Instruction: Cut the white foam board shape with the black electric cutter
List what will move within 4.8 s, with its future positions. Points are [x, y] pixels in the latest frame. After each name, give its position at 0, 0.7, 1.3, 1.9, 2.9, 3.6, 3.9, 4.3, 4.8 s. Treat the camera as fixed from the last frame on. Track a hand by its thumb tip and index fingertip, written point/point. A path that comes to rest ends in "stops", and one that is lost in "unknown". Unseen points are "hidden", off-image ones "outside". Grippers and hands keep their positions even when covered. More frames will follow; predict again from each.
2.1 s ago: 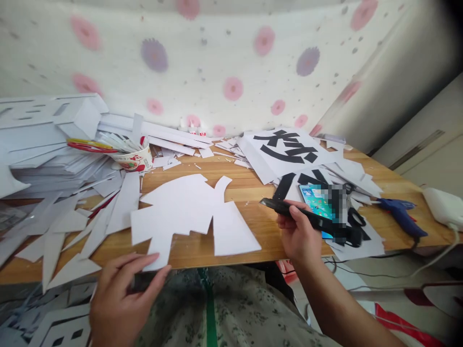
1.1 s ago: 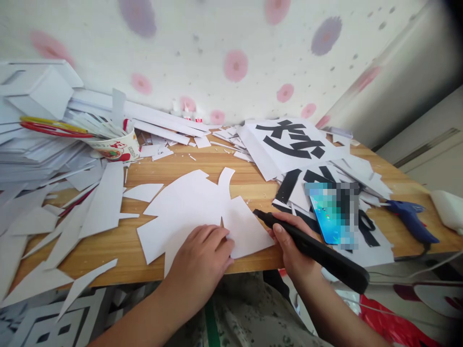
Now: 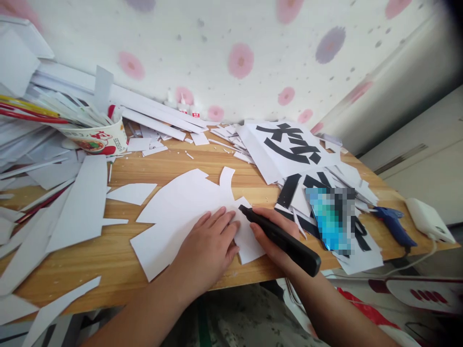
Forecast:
white foam board shape: [194, 210] [194, 212] [194, 212] [193, 212] [195, 211] [198, 212] [196, 211] [197, 212] [193, 220]
black electric cutter: [281, 238] [278, 248] [285, 258] [290, 267] [304, 292] [325, 328] [335, 339] [338, 253] [309, 258]
left hand: [236, 243]/[240, 225] [234, 242]/[238, 226] [235, 241]/[239, 220] [233, 240]/[241, 222] [234, 240]/[240, 222] [235, 240]/[240, 221] [233, 239]/[239, 221] [245, 261]/[243, 227] [227, 253]/[231, 235]
right hand: [253, 224]/[252, 213] [253, 231]/[250, 221] [258, 238]/[254, 227] [261, 248]/[258, 234] [270, 265]/[266, 249] [282, 287]/[277, 269] [291, 301]/[287, 282] [307, 244]/[301, 229] [271, 244]/[272, 230]

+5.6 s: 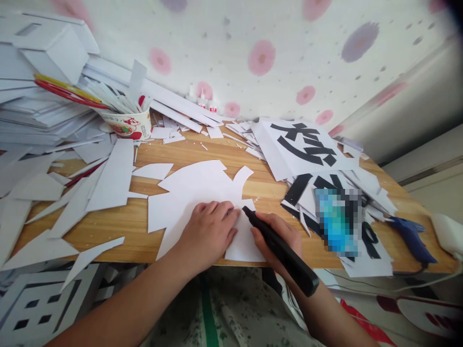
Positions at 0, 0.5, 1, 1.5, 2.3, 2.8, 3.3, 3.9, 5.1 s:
white foam board shape: [203, 200] [203, 200] [203, 200] [203, 200] [202, 201] [203, 201] [203, 200] [204, 200] [217, 211]
black electric cutter: [281, 249] [284, 251] [281, 250] [281, 251] [280, 263] [285, 273] [291, 287] [300, 310] outside
left hand: [234, 226]/[240, 213] [231, 223]/[240, 213] [231, 223]/[240, 214] [232, 223]/[240, 213] [231, 225]/[239, 215] [231, 225]/[242, 213] [231, 226]/[242, 212] [228, 225]/[242, 212] [245, 263]/[252, 234]
right hand: [255, 230]/[255, 219] [257, 231]/[256, 220] [255, 230]/[255, 219] [255, 230]/[254, 218] [256, 238]/[255, 228] [257, 245]/[256, 232] [263, 257]/[260, 244] [269, 272]/[265, 255] [289, 306]/[289, 289]

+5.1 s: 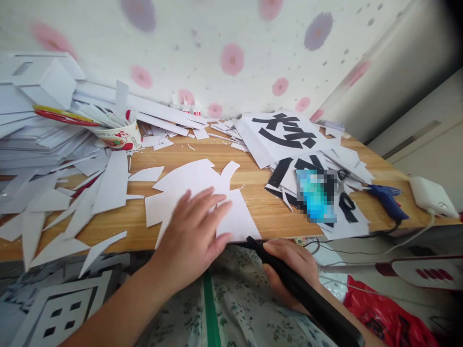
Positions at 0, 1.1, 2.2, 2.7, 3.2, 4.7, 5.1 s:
black electric cutter: [302, 291] [272, 221] [261, 216] [258, 224] [270, 249] [320, 252] [296, 254]
left hand: [226, 235]/[230, 211] [233, 240]/[234, 217] [232, 233]/[231, 216] [233, 233]/[229, 217] [235, 235]/[229, 216] [224, 236]/[224, 225] [212, 229]/[214, 226]
right hand: [268, 265]/[264, 250] [244, 206]/[244, 199] [238, 204]/[236, 196] [237, 211]/[234, 202] [245, 230]/[240, 219] [284, 235]/[281, 222] [260, 242]/[258, 227]

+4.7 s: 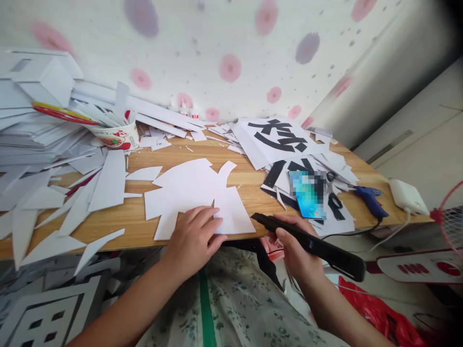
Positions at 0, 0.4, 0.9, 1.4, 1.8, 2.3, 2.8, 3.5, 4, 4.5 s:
white foam board shape: [195, 196] [197, 190] [209, 185] [205, 181] [203, 181] [201, 179] [202, 179] stops
black electric cutter: [311, 244] [290, 246] [286, 209] [270, 212] [246, 208] [241, 210] [241, 215] [245, 224] [253, 229] [265, 227]
left hand: [222, 233]/[222, 222] [210, 226]/[212, 223] [221, 239]/[228, 230] [192, 245]/[210, 238] [205, 243]/[205, 223] [195, 233]/[204, 222] [196, 228]/[205, 220] [196, 230]/[205, 220] [196, 231]/[205, 219] [193, 232]/[206, 219]
right hand: [279, 230]/[276, 218] [257, 236]/[255, 222] [261, 205]/[259, 197] [242, 209]/[241, 200] [222, 211]/[216, 204] [220, 214]/[213, 207] [217, 215]/[208, 211] [225, 221]/[215, 215] [232, 226]/[221, 217] [241, 227]/[232, 219]

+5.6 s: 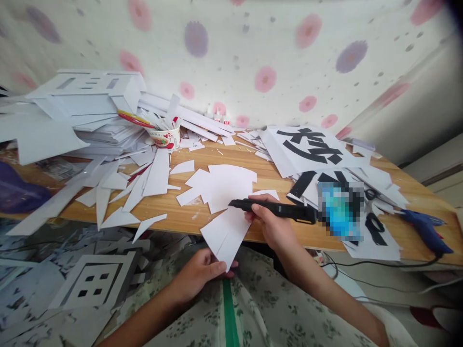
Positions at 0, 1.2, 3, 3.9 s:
black electric cutter: [273, 209] [267, 220] hidden [255, 213]
left hand: [227, 261]/[232, 257] [233, 244]/[238, 253] [229, 241]/[231, 258] [227, 243]/[222, 273]
right hand: [252, 205]/[250, 200] [244, 218]/[242, 209] unknown

